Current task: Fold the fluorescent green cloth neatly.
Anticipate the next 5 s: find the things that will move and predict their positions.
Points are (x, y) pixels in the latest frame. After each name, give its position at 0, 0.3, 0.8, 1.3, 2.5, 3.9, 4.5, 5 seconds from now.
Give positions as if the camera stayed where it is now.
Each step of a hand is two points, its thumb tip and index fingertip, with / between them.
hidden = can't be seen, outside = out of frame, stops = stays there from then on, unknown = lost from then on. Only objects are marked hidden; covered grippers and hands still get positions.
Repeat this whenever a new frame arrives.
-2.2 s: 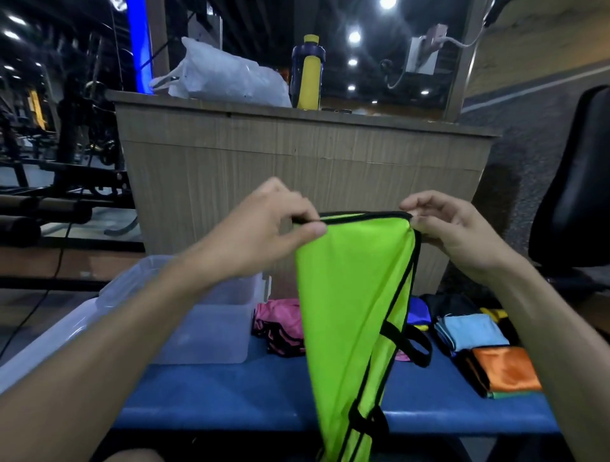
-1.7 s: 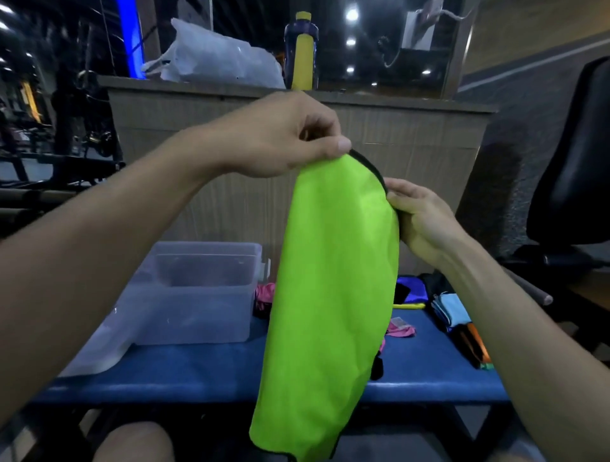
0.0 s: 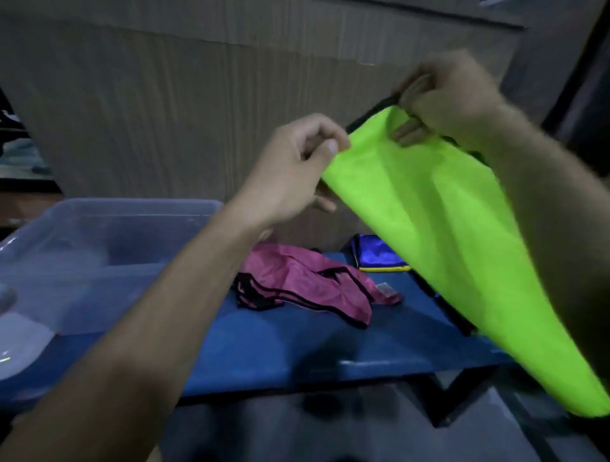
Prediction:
fluorescent green vest with black trim: (462, 243) (311, 300) (311, 315) (344, 311) (336, 304) (337, 303) (331, 304) (327, 301)
left hand: (331, 144)/(345, 149) (240, 269)/(249, 264) (271, 296)/(269, 285) (330, 309)/(334, 302) (468, 338)/(466, 329) (488, 313)/(482, 316) (483, 316)/(485, 313) (424, 317)/(417, 311)
right hand: (409, 117)/(397, 115) (280, 226)/(265, 223) (252, 253)/(245, 243) (446, 286)/(444, 283) (471, 336)/(477, 337) (494, 327)/(487, 326) (480, 324)/(480, 324) (482, 332)/(486, 334)

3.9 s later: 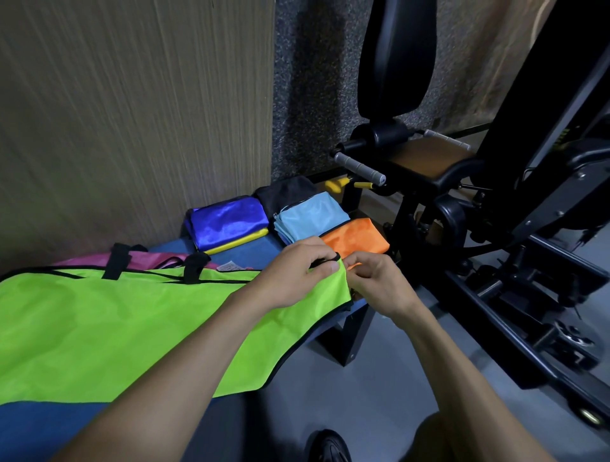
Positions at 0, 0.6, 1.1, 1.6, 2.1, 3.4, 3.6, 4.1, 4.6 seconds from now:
fluorescent green vest with black trim: (143, 329) (143, 329) (136, 327) (128, 324) (136, 326) (135, 321) (137, 321) (162, 329) (165, 328)
left hand: (337, 265)/(334, 269) (335, 268)/(339, 262) (278, 291)/(271, 286) (273, 295)/(268, 285) (254, 303)/(257, 297) (244, 271)/(243, 270) (247, 267)/(240, 268) (177, 284)/(176, 277) (217, 274)/(200, 271)
right hand: (348, 276)/(341, 278) (336, 277)/(337, 277) (338, 286)/(343, 287) (345, 284)/(348, 287) (341, 286)/(343, 285) (342, 268)/(339, 268) (342, 263)/(345, 270) (329, 248)/(341, 269) (324, 248)/(341, 268)

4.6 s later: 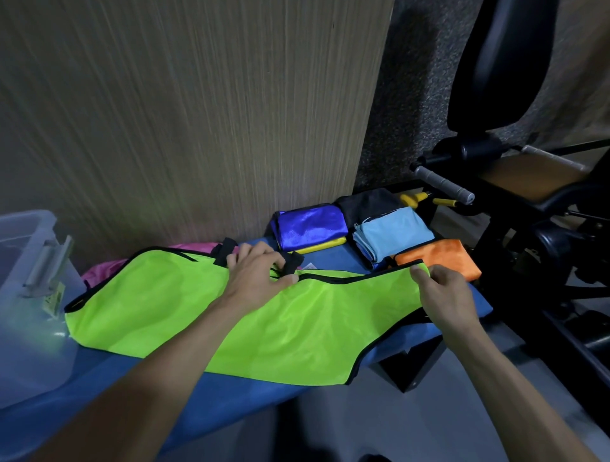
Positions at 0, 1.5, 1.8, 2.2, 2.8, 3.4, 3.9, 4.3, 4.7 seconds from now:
fluorescent green vest with black trim: (253, 319) (249, 307) (252, 306) (238, 304) (255, 315) (243, 316) (247, 329) (203, 319) (226, 312)
left hand: (299, 276)/(284, 271) (222, 231)/(218, 232) (219, 236)/(209, 233) (320, 343)/(329, 298) (373, 393)/(369, 366) (326, 332)/(324, 300) (246, 292)/(253, 282) (122, 244)/(155, 254) (171, 263)/(157, 257)
right hand: (412, 266)/(430, 290) (413, 264)/(428, 286) (417, 263)/(431, 286) (428, 252)/(429, 280) (434, 245)/(434, 272) (437, 243)/(433, 258) (336, 212)/(346, 238) (139, 243)/(152, 259) (236, 259)/(234, 261)

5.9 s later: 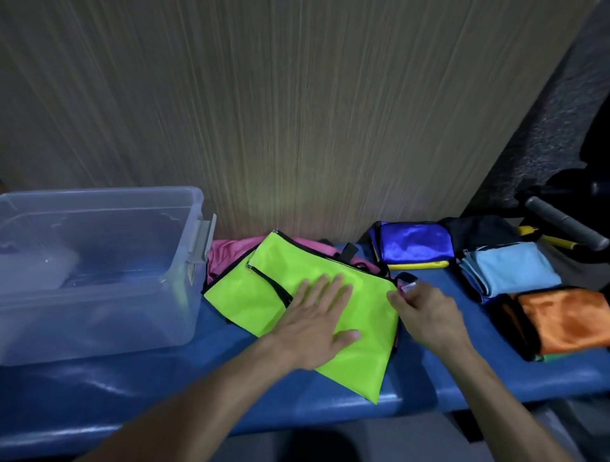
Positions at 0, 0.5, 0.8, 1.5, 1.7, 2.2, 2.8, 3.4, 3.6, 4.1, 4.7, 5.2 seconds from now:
fluorescent green vest with black trim: (319, 310) (316, 305) (315, 304) (309, 301) (308, 299) (321, 308) (325, 308) (321, 306) (326, 312) (369, 348) (374, 342) (330, 341)
left hand: (357, 330)/(348, 282) (341, 324)/(338, 280) (337, 334)/(335, 292) (375, 400)/(368, 358) (360, 371)/(356, 334) (266, 263)/(254, 257) (272, 246)/(260, 245) (265, 247)/(254, 237) (272, 254)/(264, 236) (346, 311)/(347, 275) (381, 353)/(376, 296) (336, 275)/(342, 272)
right hand: (391, 292)/(410, 313) (379, 304)/(388, 320) (377, 294)/(385, 302) (373, 286)/(393, 312) (373, 285)/(390, 310) (385, 283)/(410, 305) (385, 273)/(398, 303) (378, 282)/(393, 303) (387, 289)/(396, 309) (419, 293)/(454, 318) (415, 323)/(414, 316) (359, 320)/(361, 272)

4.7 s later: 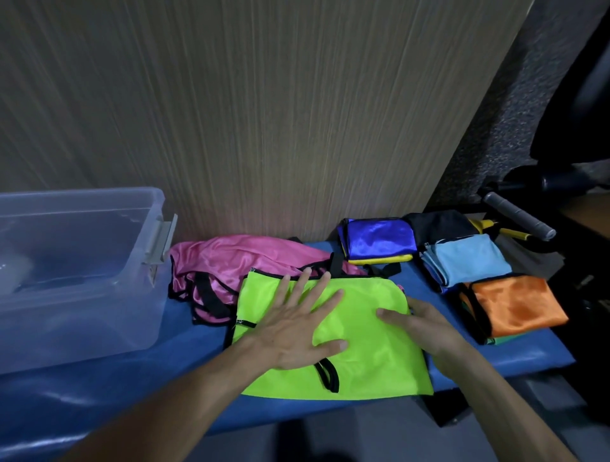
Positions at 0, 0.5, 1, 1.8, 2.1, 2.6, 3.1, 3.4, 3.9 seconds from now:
fluorescent green vest with black trim: (338, 335) (293, 336) (272, 318) (269, 326) (274, 329) (273, 331) (272, 321) (282, 321) (272, 313)
left hand: (344, 346)/(341, 290) (299, 271)/(305, 268) (246, 281)/(241, 266) (262, 399)/(274, 348) (254, 388)/(270, 349) (248, 397)/(265, 349) (224, 346)/(250, 323) (228, 259)/(225, 207) (242, 271)/(238, 246)
right hand: (376, 314)/(377, 308) (320, 314)/(323, 268) (219, 370)/(228, 306) (293, 383)/(285, 375) (295, 398)/(291, 387) (312, 391)/(294, 376) (296, 354)/(302, 352) (328, 283)/(323, 282) (310, 317)/(315, 283)

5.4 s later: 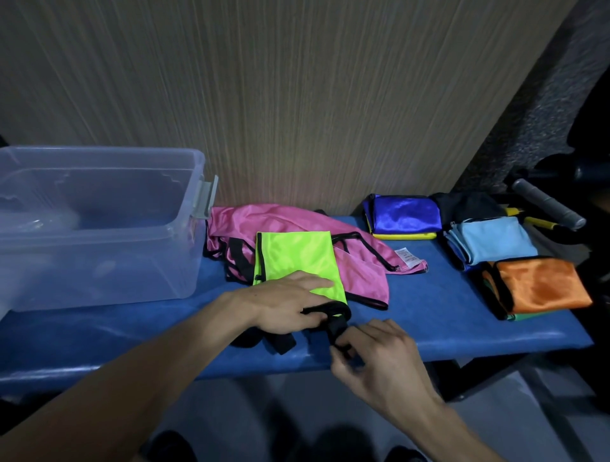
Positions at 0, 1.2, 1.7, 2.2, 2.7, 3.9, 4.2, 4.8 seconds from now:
left hand: (323, 315)/(337, 307) (321, 325)/(308, 327) (278, 288)/(278, 292) (259, 330)/(245, 335) (282, 330)/(278, 333) (271, 292)/(260, 304) (273, 299)/(266, 296) (268, 313)/(261, 306)
right hand: (337, 350)/(347, 353) (330, 293)/(325, 285) (332, 298)/(323, 290) (313, 298)/(317, 298) (300, 334)/(322, 317) (310, 344)/(313, 310) (320, 339)/(314, 307) (333, 319)/(318, 291)

